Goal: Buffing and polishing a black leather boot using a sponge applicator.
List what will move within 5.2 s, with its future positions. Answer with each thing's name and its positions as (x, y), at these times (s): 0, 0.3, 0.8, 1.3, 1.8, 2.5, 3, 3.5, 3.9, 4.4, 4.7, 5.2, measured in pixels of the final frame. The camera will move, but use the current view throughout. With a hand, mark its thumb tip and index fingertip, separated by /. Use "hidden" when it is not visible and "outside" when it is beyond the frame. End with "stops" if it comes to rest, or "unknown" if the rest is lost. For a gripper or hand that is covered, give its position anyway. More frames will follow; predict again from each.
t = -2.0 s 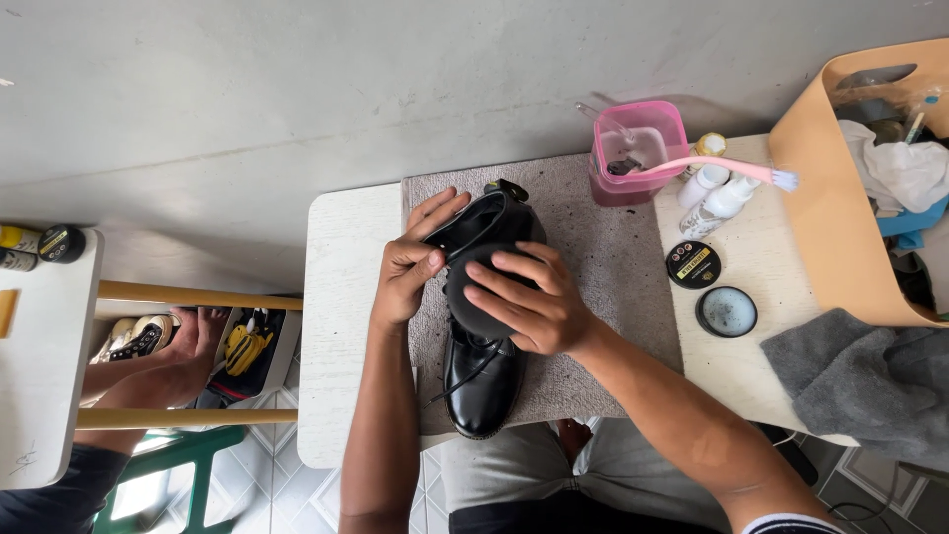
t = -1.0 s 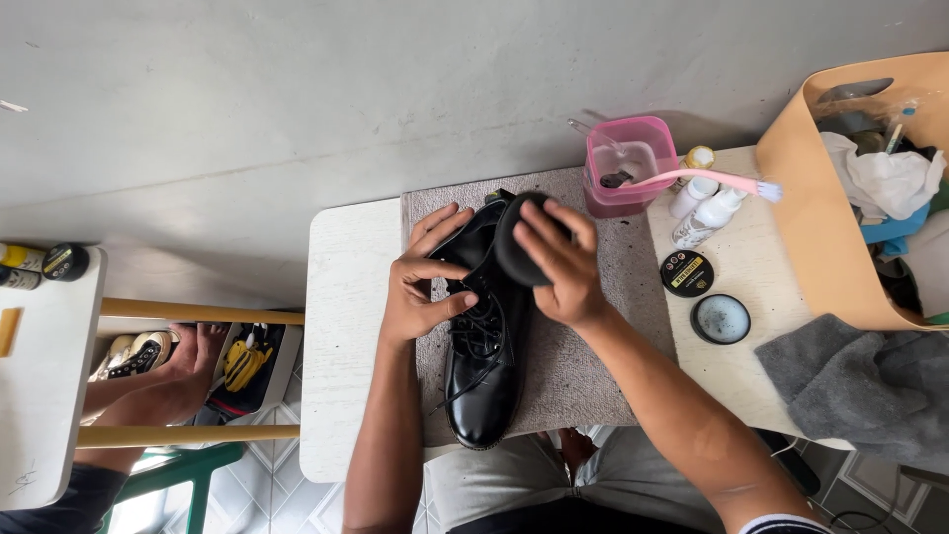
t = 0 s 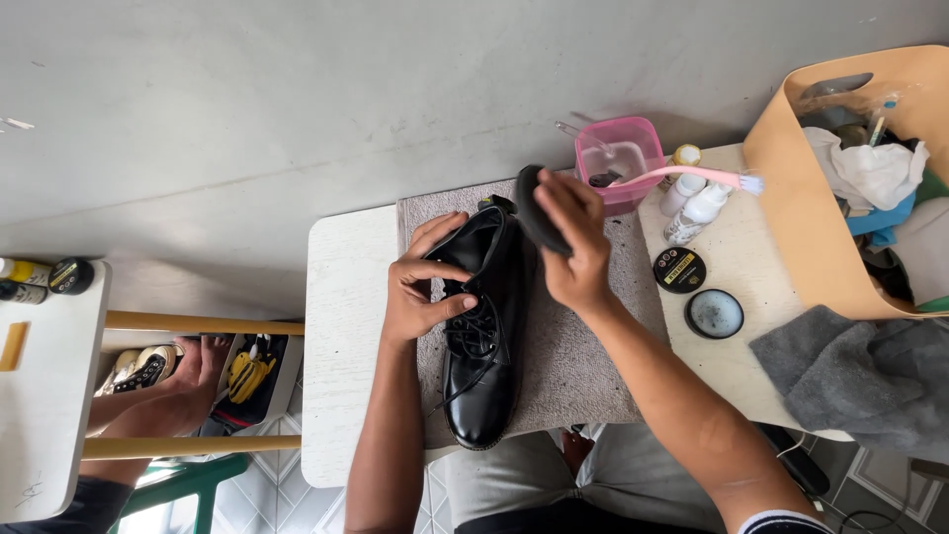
black leather boot: (488, 323) (481, 321) (476, 321) (482, 331) (483, 322) (488, 321) (483, 304) stops
round black sponge applicator: (543, 211) (551, 234) (486, 251) (465, 295) (518, 243) (599, 310) (514, 435) (512, 434) (509, 465) (558, 315) (504, 349) (517, 359)
left hand: (481, 302)/(470, 277) (442, 323)/(461, 285) (412, 271)/(440, 227) (459, 281)/(478, 246) (478, 292)/(489, 253) (488, 303)/(495, 247) (451, 271)/(468, 204) (451, 285)/(468, 210) (456, 292)/(474, 220) (463, 302)/(479, 216) (461, 301)/(479, 214) (429, 258)/(474, 210)
right hand: (543, 217)/(540, 183) (555, 248)/(541, 216) (498, 263)/(454, 242) (465, 307)/(429, 298) (533, 253)/(483, 235) (593, 327)/(566, 292) (530, 475)/(495, 435) (547, 474)/(510, 439) (534, 482)/(490, 464) (568, 321)/(545, 299) (528, 377)/(498, 340) (530, 376)/(503, 343)

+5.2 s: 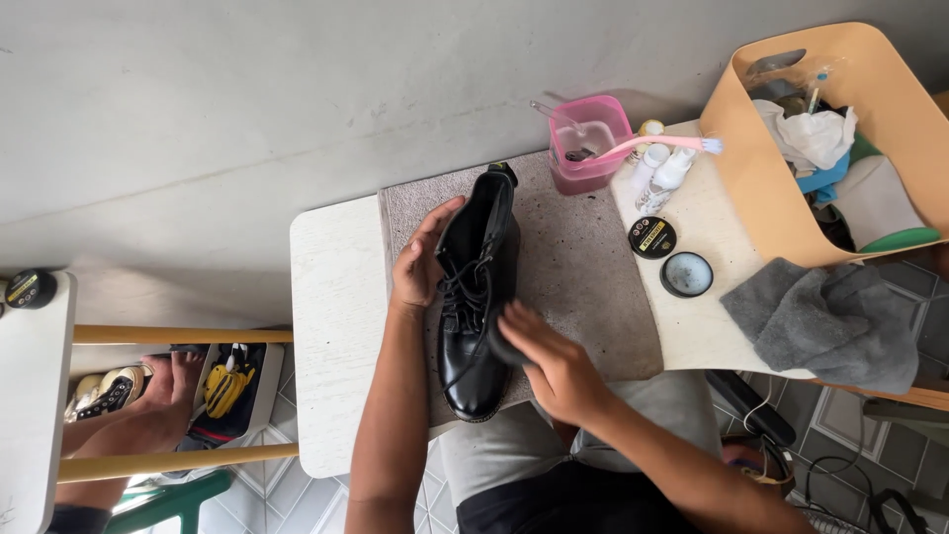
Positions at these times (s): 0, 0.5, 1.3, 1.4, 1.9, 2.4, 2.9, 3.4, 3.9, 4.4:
black leather boot: (474, 292) (463, 304) (486, 306) (490, 304) (492, 307) (494, 323) (491, 318) stops
round black sponge applicator: (510, 335) (488, 284) (544, 354) (502, 401) (512, 447) (484, 446) (500, 459) (505, 396) (499, 400) (510, 402)
left hand: (417, 244)/(456, 197) (403, 246)/(429, 226) (401, 237)/(441, 200) (401, 235)/(441, 196) (393, 237)/(438, 200) stops
right hand: (524, 351)/(496, 321) (505, 297)/(471, 271) (554, 366)/(538, 337) (513, 406)/(484, 393) (520, 460)/(488, 430) (500, 455)/(468, 453) (515, 465)/(478, 467) (527, 406)/(486, 395) (514, 416)/(479, 415) (535, 417)/(495, 403)

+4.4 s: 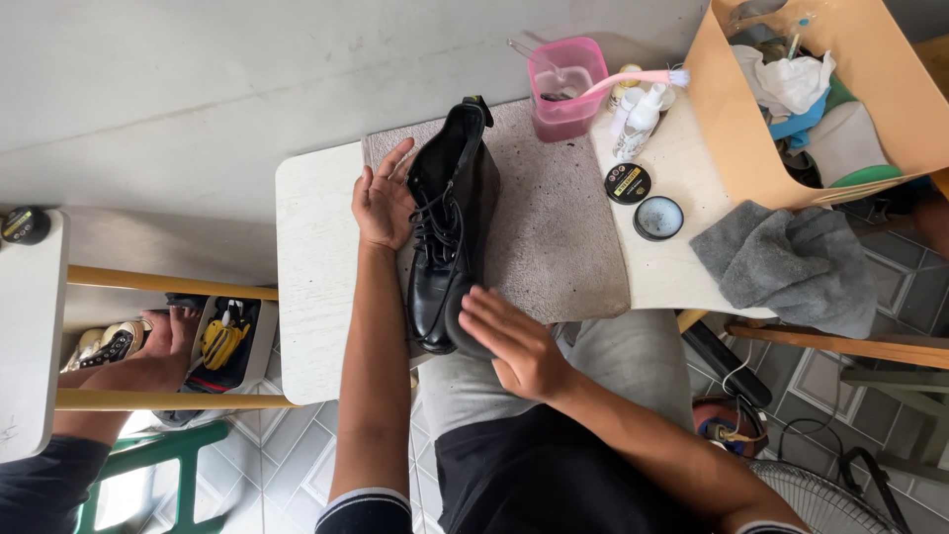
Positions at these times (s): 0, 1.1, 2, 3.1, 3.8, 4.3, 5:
black leather boot: (452, 225) (448, 208) (448, 208) (448, 208) (448, 208) (511, 228) (455, 263)
round black sponge applicator: (472, 320) (468, 381) (519, 369) (419, 325) (662, 289) (664, 320) (651, 308)
left hand: (363, 171)/(409, 140) (393, 198)/(403, 188) (494, 263)/(492, 224) (460, 346)/(411, 310) (481, 305)/(481, 274) (448, 186)/(436, 179) (385, 195)/(395, 207)
right hand: (495, 336)/(457, 320) (478, 387)/(445, 389) (527, 378)/(504, 352) (416, 327)/(391, 324) (679, 296)/(674, 264) (671, 324)/(671, 293) (661, 314)/(661, 283)

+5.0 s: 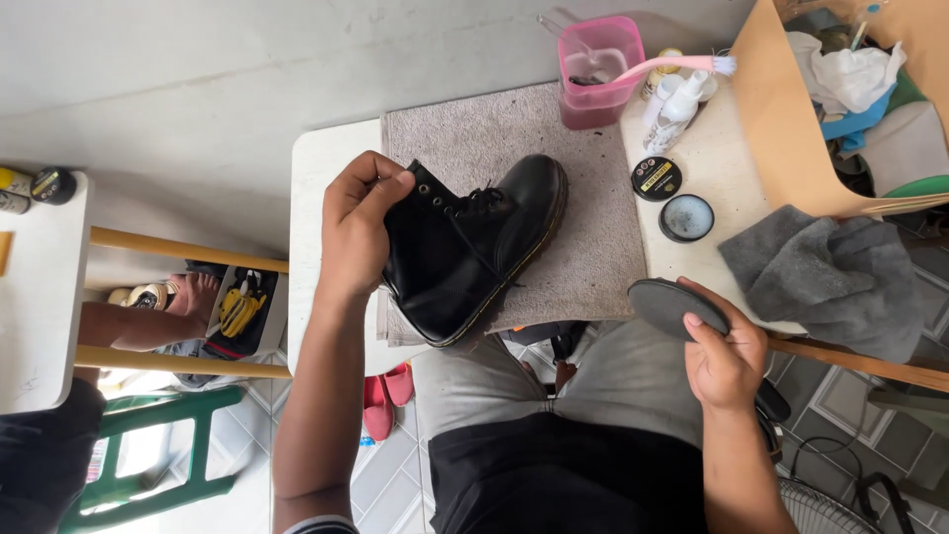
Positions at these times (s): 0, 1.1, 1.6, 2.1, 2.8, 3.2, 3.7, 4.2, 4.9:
black leather boot: (472, 249) (480, 275) (496, 258) (491, 247) (499, 266) (498, 265) (461, 256) (459, 267) (474, 269)
round black sponge applicator: (676, 310) (650, 312) (648, 317) (658, 317) (664, 320) (626, 261) (577, 194) (530, 218) (534, 221)
left hand: (405, 173)/(414, 186) (430, 289)/(447, 279) (532, 272)/(468, 301) (498, 286)/(500, 275) (469, 270)/(429, 260) (469, 261)/(443, 284) (393, 209)/(412, 252) (366, 217)/(430, 281) (353, 214)/(469, 253)
right hand: (686, 317)/(690, 284) (657, 317)/(657, 285) (659, 321)/(658, 291) (666, 325)/(666, 292) (676, 327)/(676, 295) (624, 269)/(624, 239) (576, 200)/(567, 170) (533, 233)/(506, 212) (538, 238)/(513, 211)

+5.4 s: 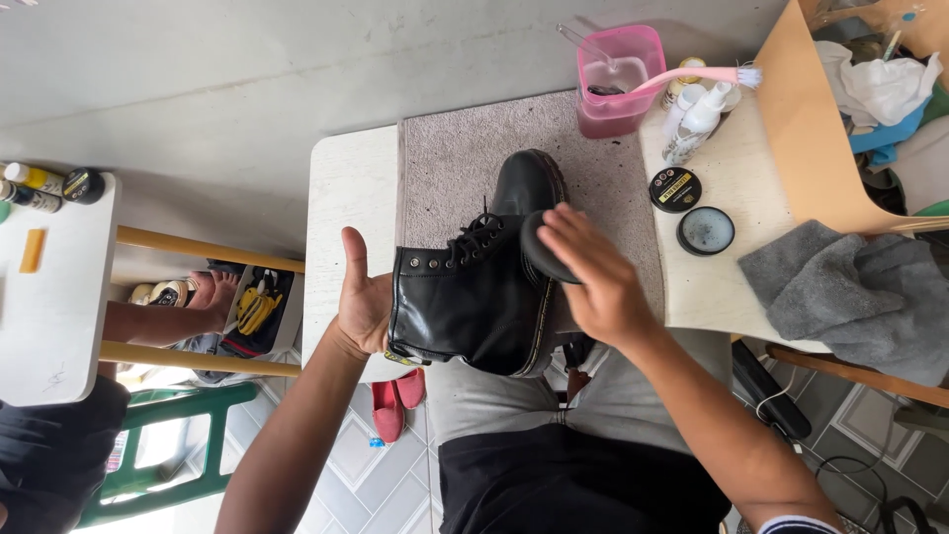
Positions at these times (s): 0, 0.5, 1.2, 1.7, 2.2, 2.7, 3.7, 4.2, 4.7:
round black sponge applicator: (553, 246) (556, 254) (561, 172) (547, 294) (478, 380) (485, 362) (512, 408) (505, 413) (509, 429)
left hand: (343, 251)/(446, 275) (335, 246)/(452, 260) (335, 258)/(441, 271) (335, 260)/(440, 268) (346, 281)/(455, 285) (353, 279)/(467, 289) (331, 292)/(448, 300) (314, 317)/(441, 305) (320, 320)/(440, 310)
right hand: (569, 261)/(542, 232) (565, 270)/(543, 239) (572, 183)/(548, 152) (577, 307)/(542, 284) (497, 399)/(452, 385) (509, 383)/(464, 357) (537, 419)/(494, 405) (516, 424)/(482, 405) (532, 429)/(491, 414)

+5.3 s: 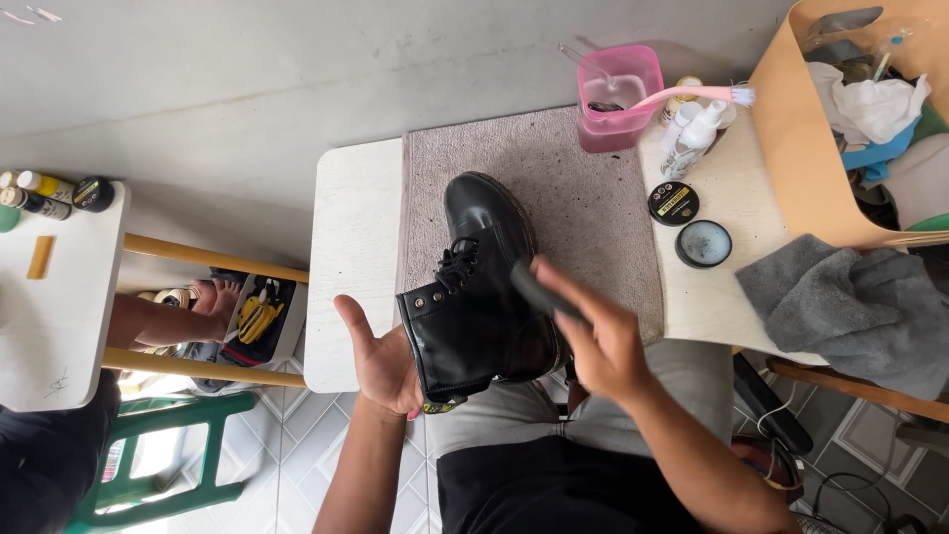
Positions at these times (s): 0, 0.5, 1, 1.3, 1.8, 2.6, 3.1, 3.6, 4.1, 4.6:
black leather boot: (479, 297) (478, 303) (488, 293) (491, 271) (486, 295) (461, 301) stops
round black sponge applicator: (546, 292) (527, 245) (470, 390) (467, 324) (454, 406) (508, 333) (519, 349) (525, 361) (529, 371) (539, 383)
left hand: (328, 318)/(451, 311) (319, 319)/(447, 306) (341, 309)/(452, 303) (347, 307)/(471, 294) (353, 299)/(469, 281) (332, 319)/(452, 294) (338, 313)/(461, 294) (329, 319)/(460, 309) (323, 324)/(445, 324) (353, 323)/(454, 311)
right hand: (561, 312)/(542, 271) (541, 264)/(522, 225) (497, 406)/(445, 392) (485, 345)/(448, 321) (481, 415)/(428, 416) (526, 355)/(492, 328) (540, 365)/(509, 344) (549, 376)/(517, 352) (550, 389)/(516, 368) (566, 398)/(525, 374)

